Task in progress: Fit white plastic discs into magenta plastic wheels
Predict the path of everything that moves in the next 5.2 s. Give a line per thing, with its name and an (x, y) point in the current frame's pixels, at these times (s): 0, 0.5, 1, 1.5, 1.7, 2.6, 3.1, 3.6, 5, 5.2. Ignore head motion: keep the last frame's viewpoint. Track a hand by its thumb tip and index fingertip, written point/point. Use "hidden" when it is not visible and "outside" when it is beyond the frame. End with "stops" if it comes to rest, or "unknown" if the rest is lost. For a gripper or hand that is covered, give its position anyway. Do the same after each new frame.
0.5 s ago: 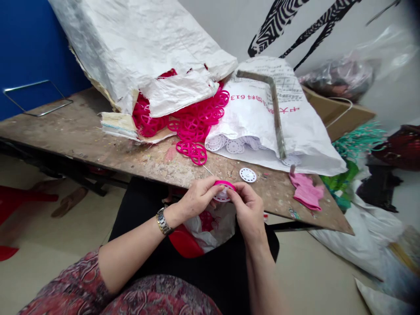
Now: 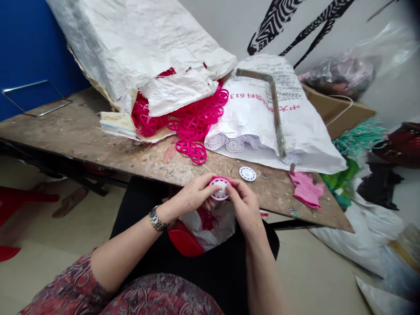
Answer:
magenta wheel with white disc: (220, 188) (222, 187) (222, 185) (228, 202) (224, 221) hidden hidden hidden hidden hidden
magenta plastic wheel: (198, 156) (198, 156) (198, 156) (198, 156) (201, 159) (215, 177) (215, 179) (215, 184) (226, 190) (226, 190)
white perforated plastic disc: (247, 173) (247, 173) (247, 173) (247, 173) (247, 173) (247, 173) (238, 171) (218, 184) (224, 197) (224, 197)
left hand: (223, 185)/(223, 185) (225, 187)/(224, 187) (224, 187)/(223, 185) (228, 195)/(226, 183) (212, 173)/(211, 156) (219, 186)/(221, 161) (219, 190)/(219, 159) (222, 193)/(225, 161) (225, 195)/(226, 196) (225, 192)/(224, 197)
right hand: (225, 186)/(223, 185) (225, 189)/(224, 186) (224, 190)/(223, 187) (231, 206)/(228, 203) (231, 222)/(228, 220) (247, 173)/(252, 170) (246, 173)/(243, 170) (230, 190)/(218, 182) (228, 191)/(224, 191) (229, 191)/(225, 194)

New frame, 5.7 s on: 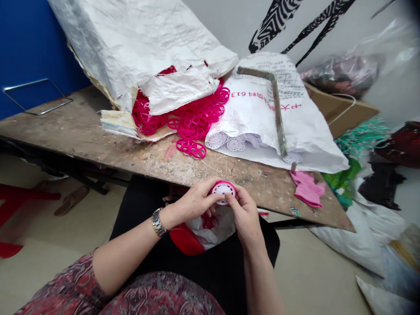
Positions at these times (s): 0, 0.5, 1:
magenta plastic wheel: (224, 190) (224, 192) (224, 207)
white perforated plastic disc: (223, 193) (223, 195) (223, 209)
right hand: (226, 191)/(224, 188) (227, 191)/(224, 190) (226, 203)/(223, 206)

